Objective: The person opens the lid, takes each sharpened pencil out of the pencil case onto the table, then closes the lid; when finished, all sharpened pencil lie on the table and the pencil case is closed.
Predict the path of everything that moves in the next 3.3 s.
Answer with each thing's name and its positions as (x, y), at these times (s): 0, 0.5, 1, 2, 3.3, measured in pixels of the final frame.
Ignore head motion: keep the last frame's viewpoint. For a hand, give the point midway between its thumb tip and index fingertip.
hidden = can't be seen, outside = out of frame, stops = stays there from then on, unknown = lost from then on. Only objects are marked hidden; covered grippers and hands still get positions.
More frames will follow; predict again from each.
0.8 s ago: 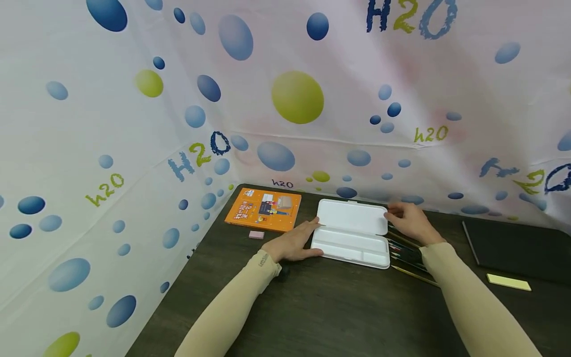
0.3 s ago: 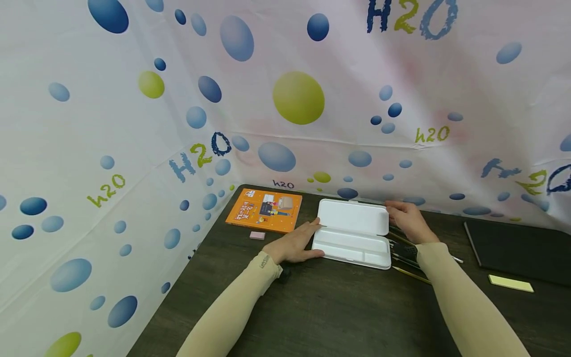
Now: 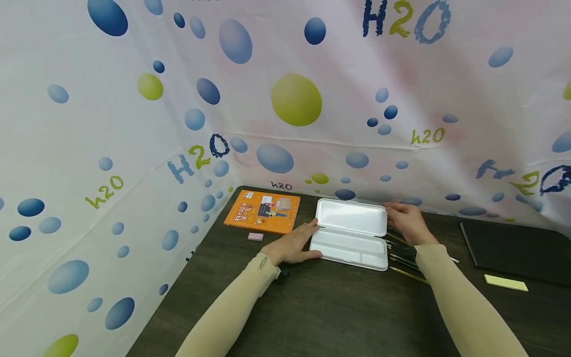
white plastic pencil case: (350, 234) (351, 234) (351, 239) (353, 247) (351, 247)
right hand: (384, 206) (387, 207) (387, 220) (378, 249) (378, 250)

